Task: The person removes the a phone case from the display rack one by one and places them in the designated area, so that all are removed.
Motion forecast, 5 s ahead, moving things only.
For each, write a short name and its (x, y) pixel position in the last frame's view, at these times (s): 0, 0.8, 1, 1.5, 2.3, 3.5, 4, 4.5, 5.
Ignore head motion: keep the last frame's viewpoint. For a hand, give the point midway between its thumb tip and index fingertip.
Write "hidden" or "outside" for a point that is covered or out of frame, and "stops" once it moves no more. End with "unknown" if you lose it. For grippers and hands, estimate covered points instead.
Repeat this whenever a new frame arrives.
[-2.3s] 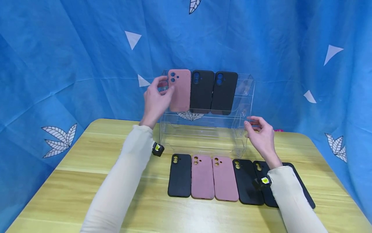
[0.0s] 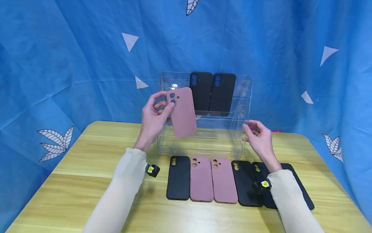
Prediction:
pink phone case: (182, 113) (178, 131) (177, 136) (172, 148) (159, 170) (156, 176) stops
left hand: (171, 98) (168, 114) (167, 118) (164, 130) (158, 148) (155, 160) (155, 161) (155, 153) (161, 140)

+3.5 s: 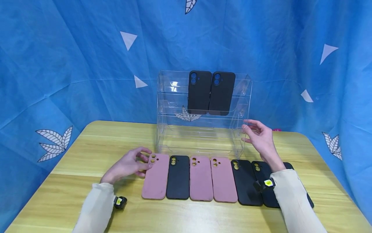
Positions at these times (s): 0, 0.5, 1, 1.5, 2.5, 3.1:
left hand: (154, 159) (154, 161) (155, 153) (160, 140) (179, 105) (186, 94)

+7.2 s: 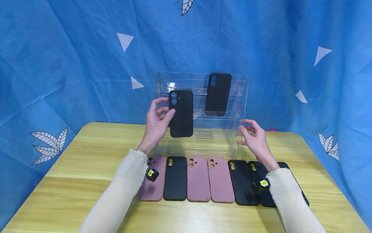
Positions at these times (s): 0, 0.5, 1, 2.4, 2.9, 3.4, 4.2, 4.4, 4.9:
black phone case: (181, 113) (174, 122) (167, 131) (131, 156) (128, 165) (128, 171) (131, 177) stops
left hand: (173, 104) (165, 112) (158, 120) (127, 142) (125, 151) (127, 157) (130, 166) (130, 166) (132, 154)

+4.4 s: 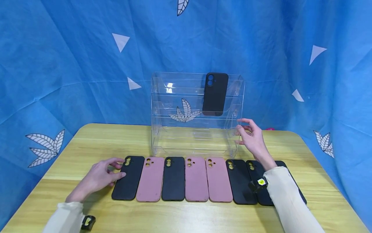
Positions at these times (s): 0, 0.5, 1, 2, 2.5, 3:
left hand: (128, 167) (130, 155) (142, 144) (171, 115) (183, 105) (196, 97)

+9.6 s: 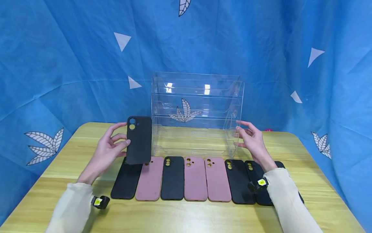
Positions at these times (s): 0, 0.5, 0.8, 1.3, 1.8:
black phone case: (139, 140) (124, 150) (116, 156) (102, 166) (104, 170)
left hand: (130, 131) (118, 139) (110, 144) (98, 152) (101, 157)

